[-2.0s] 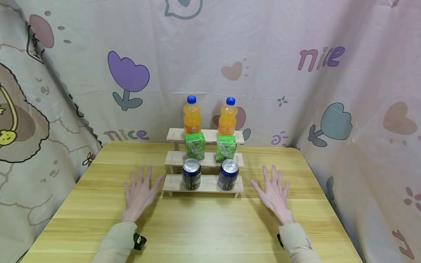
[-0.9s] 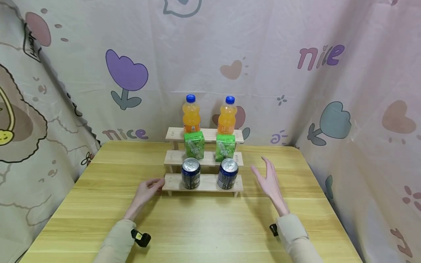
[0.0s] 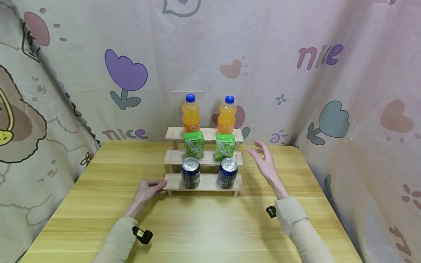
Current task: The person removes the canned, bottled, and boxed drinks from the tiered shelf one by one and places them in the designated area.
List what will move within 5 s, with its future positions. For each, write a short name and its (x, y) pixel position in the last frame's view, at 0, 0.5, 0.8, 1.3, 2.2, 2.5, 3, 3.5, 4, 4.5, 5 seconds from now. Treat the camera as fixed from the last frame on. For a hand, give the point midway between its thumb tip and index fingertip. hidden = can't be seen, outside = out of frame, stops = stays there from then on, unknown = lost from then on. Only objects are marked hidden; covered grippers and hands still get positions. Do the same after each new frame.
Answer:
right hand: (249, 145) (247, 132) (247, 124) (244, 113) (231, 103) (227, 101) (223, 102) (222, 101) (222, 102) (223, 102) (230, 99)

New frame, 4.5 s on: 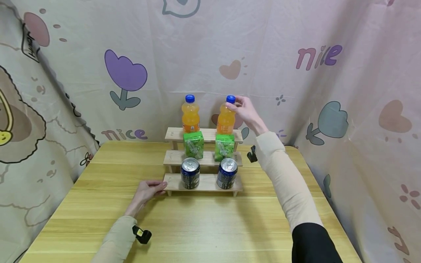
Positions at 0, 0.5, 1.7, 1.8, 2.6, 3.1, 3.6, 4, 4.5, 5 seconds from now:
orange drink bottle with blue cap: (227, 116) (233, 115) (268, 129) (271, 132) (280, 149) (278, 154) stops
right hand: (222, 102) (230, 99) (269, 115) (271, 118) (281, 137) (280, 142) (279, 145) (278, 146) (279, 145) (280, 139)

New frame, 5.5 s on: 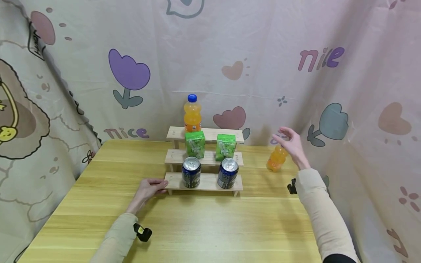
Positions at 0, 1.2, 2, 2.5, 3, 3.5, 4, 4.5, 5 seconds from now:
right hand: (275, 131) (239, 116) (217, 109) (206, 104) (196, 101) (191, 101) (185, 100) stops

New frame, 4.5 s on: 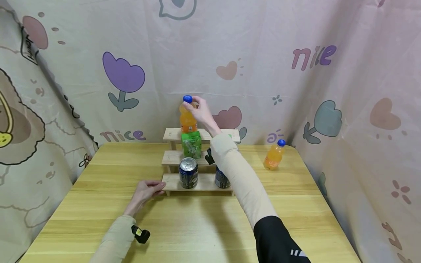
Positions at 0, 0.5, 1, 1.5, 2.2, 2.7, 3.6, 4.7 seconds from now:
orange drink bottle with blue cap: (188, 116) (190, 115) (195, 112) (213, 107) (243, 116) (254, 130) (255, 149) (255, 154)
right hand: (179, 100) (181, 100) (189, 94) (209, 89) (243, 99) (254, 115) (257, 137) (256, 142)

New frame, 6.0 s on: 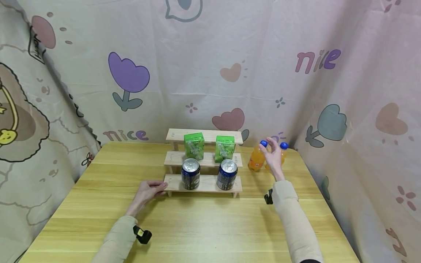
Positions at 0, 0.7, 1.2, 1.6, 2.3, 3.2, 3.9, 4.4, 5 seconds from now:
green drink carton: (225, 148) (225, 148) (225, 148) (225, 148) (225, 148) (226, 148) (235, 147) (247, 150) (267, 160)
right hand: (261, 141) (250, 138) (233, 141) (228, 140) (224, 141) (225, 141) (236, 138) (250, 142) (271, 153)

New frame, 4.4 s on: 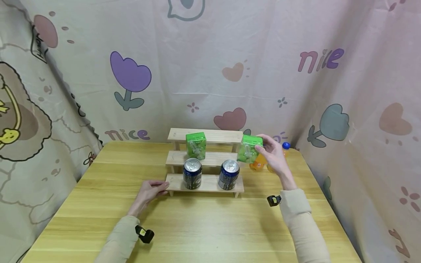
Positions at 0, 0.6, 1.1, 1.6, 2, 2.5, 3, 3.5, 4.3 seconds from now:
green drink carton: (249, 150) (269, 160) (279, 167) (285, 170) (284, 172) stops
right hand: (252, 142) (273, 152) (284, 161) (289, 165) (289, 167) (288, 167) (287, 168) (289, 167) (291, 167)

